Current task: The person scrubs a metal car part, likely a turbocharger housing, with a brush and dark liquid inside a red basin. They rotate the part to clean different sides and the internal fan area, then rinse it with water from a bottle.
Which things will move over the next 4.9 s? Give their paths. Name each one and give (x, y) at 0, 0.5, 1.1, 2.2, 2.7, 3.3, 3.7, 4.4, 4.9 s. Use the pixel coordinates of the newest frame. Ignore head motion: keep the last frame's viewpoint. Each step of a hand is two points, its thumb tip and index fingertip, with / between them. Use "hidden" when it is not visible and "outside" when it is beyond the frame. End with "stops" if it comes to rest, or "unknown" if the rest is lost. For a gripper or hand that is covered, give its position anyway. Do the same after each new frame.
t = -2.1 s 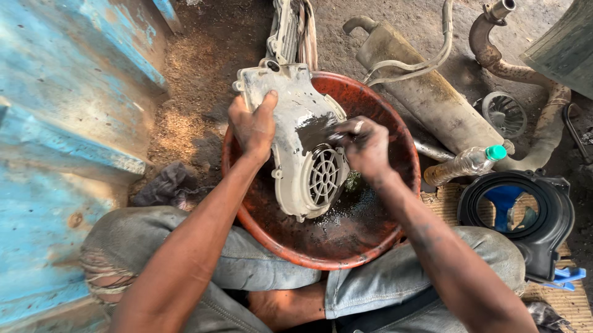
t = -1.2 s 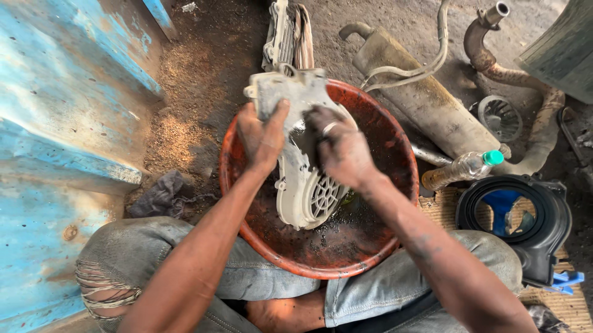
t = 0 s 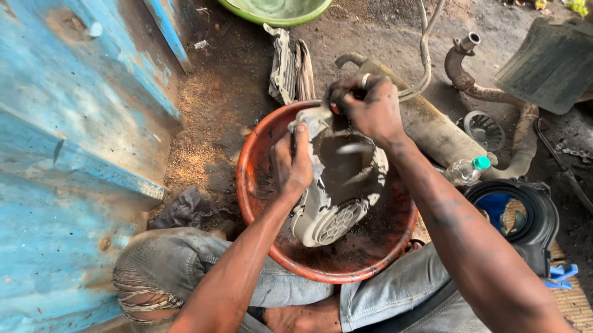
engine fan cover with round grille: (339, 174) (339, 175) (343, 178) (351, 179) (349, 178) (349, 178) (348, 178) (343, 178) (297, 163)
small dark scrubber: (337, 105) (330, 110) (325, 103) (364, 101) (371, 107) (364, 106) (357, 101) (353, 93) (348, 187)
left hand: (300, 125)/(311, 127) (304, 125)/(307, 136) (310, 128)/(315, 146) (317, 129)/(323, 148) (314, 129)/(321, 147) (307, 130)/(319, 136) (304, 129)/(316, 137) (293, 128)/(304, 146) (237, 121)/(252, 128)
right hand: (339, 92)/(337, 87) (324, 109)/(334, 118) (317, 107)/(315, 95) (361, 96)/(354, 91) (366, 104)/(386, 90) (361, 110)/(365, 108) (350, 96)/(352, 84) (351, 95)/(349, 88) (355, 202)/(358, 194)

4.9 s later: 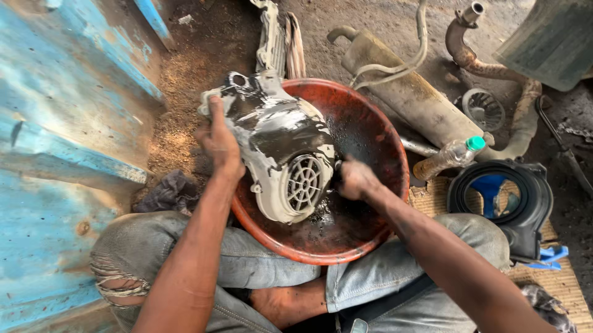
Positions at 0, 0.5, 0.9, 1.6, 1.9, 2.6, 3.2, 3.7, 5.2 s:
engine fan cover with round grille: (281, 146) (295, 144) (303, 145) (303, 147) (306, 143) (314, 144) (308, 146) (310, 148) (295, 150)
small dark scrubber: (338, 172) (340, 124) (333, 109) (355, 136) (346, 115) (345, 110) (366, 127) (371, 118) hidden
left hand: (215, 102)/(232, 110) (249, 103)/(258, 122) (267, 103)/(272, 106) (264, 104)/(265, 105) (275, 102)/(278, 103) (287, 106)/(290, 106) (270, 107)/(271, 117) (266, 112)/(266, 111) (302, 119)/(305, 68)
right hand: (346, 186)/(349, 179) (347, 124)/(339, 110) (344, 114)/(333, 104) (355, 132)/(349, 122) (350, 115)/(348, 107) (350, 116)/(347, 111) (363, 123)/(360, 119) (367, 125)/(365, 115) (346, 172)/(345, 164)

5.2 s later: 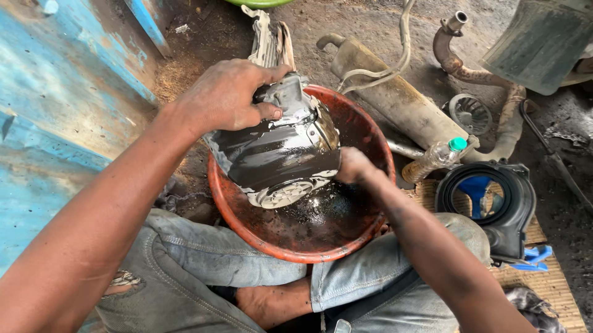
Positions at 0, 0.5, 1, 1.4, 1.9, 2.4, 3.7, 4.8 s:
engine fan cover with round grille: (276, 148) (269, 147) (268, 155) (269, 154) (267, 148) (263, 142) (271, 148) (272, 149)
small dark scrubber: hidden (355, 128) (285, 98) (283, 95) (307, 104) (307, 86) (319, 119) (316, 112)
left hand: (281, 118)/(284, 71) (281, 120)/(275, 74) (286, 128)/(272, 104) (289, 124)/(280, 97) (272, 116)/(271, 95) (264, 118)/(270, 92) (259, 113)/(274, 79) (296, 119)/(281, 90)
right hand: (336, 174)/(335, 166) (361, 132)/(347, 123) (309, 90)/(284, 83) (290, 91)/(283, 81) (311, 91)/(316, 88) (305, 86)/(300, 69) (320, 117)/(329, 129) (313, 114)/(318, 114)

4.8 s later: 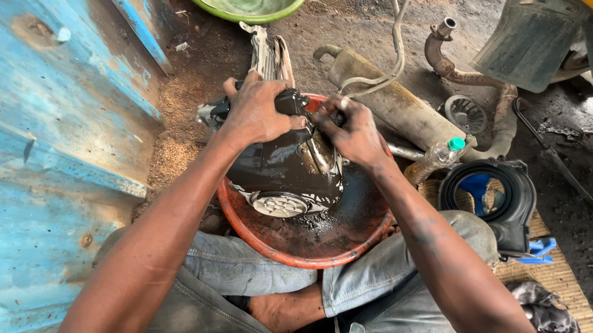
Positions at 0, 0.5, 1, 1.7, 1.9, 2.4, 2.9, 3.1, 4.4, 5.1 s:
engine fan cover with round grille: (281, 155) (277, 153) (280, 153) (274, 150) (275, 149) (273, 151) (273, 149) (274, 149) (278, 138) (282, 149)
small dark scrubber: (322, 118) (335, 146) (335, 142) (348, 162) (343, 168) (333, 188) (330, 139) (329, 133) (332, 149) (293, 147)
left hand: (303, 126)/(287, 99) (294, 124)/(280, 99) (290, 122)/(274, 97) (277, 117)/(250, 83) (277, 118)/(252, 84) (276, 115)/(249, 83) (277, 112)/(257, 88) (277, 117)/(257, 93) (262, 101)/(242, 63) (280, 81)/(273, 73)
right hand: (319, 121)/(323, 120) (330, 140)/(337, 146) (331, 143)/(334, 148) (353, 165)/(346, 159) (343, 177)/(341, 169) (339, 192)/(338, 183) (326, 141)/(328, 134) (332, 138)/(332, 137) (328, 152)/(325, 145) (287, 146)/(285, 138)

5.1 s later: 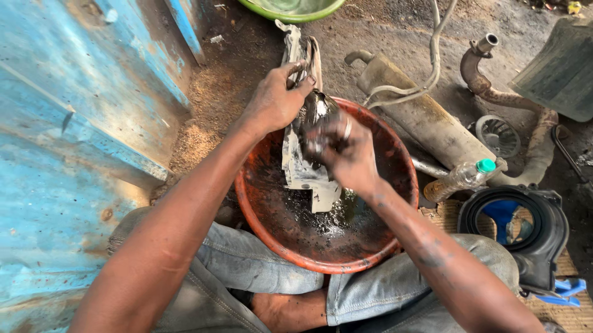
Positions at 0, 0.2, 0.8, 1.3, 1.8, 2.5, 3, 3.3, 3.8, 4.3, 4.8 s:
engine fan cover with round grille: (304, 150) (315, 140) (319, 152) (315, 139) (320, 139) (324, 140) (326, 139) (326, 130) (325, 132) (322, 141) (316, 135)
small dark scrubber: (317, 148) (325, 152) (320, 148) (317, 157) (310, 175) (318, 181) (325, 148) (309, 165) (319, 169) (351, 142) (343, 180)
left hand: (310, 81)/(304, 73) (312, 78)/(304, 71) (311, 87)/(301, 59) (304, 87)/(289, 58) (305, 84)/(289, 59) (307, 83)/(300, 63) (316, 80)/(303, 58) (318, 79)/(304, 60) (318, 82)/(304, 62) (307, 83)/(290, 64) (296, 78)/(288, 59)
right hand: (311, 147)/(311, 138) (338, 153)/(321, 146) (344, 147)/(320, 138) (336, 163)/(317, 153) (323, 191)/(301, 167) (333, 194)/(313, 177) (345, 173)/(321, 150) (317, 175)/(307, 156) (323, 172)/(317, 160) (347, 140)/(344, 132) (349, 186)/(333, 173)

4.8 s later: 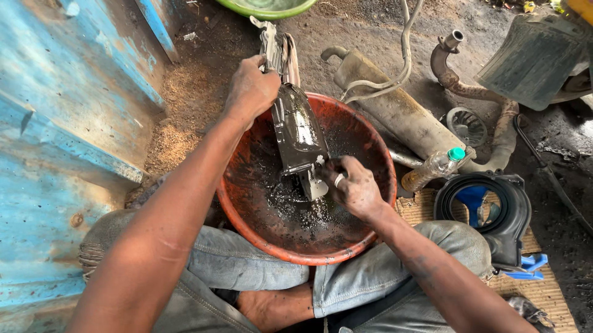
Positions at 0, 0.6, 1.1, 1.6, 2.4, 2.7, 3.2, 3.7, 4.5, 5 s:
engine fan cover with round grille: (297, 130) (298, 130) (280, 128) (313, 115) (311, 142) (294, 149) (294, 148) (305, 141) (317, 159) (325, 156)
small dark scrubber: (325, 172) (322, 174) (344, 157) (334, 175) (336, 187) (334, 155) (309, 144) (295, 171) (318, 142) (325, 117)
left hand: (274, 73)/(266, 55) (270, 81)/(261, 64) (271, 81)/(268, 75) (293, 127)/(280, 114) (299, 133)/(299, 156) (276, 134)/(289, 150) (288, 134)/(296, 153) (297, 133)/(315, 146) (304, 135)/(323, 153) (323, 149)/(325, 165)
right hand: (332, 178)/(315, 166) (327, 184)/(316, 168) (348, 160)/(343, 154) (335, 184)/(334, 176) (343, 191)/(341, 177) (332, 159)/(326, 150) (316, 136)/(307, 131) (312, 171)/(292, 168) (311, 144)/(318, 141) (317, 124)/(314, 121)

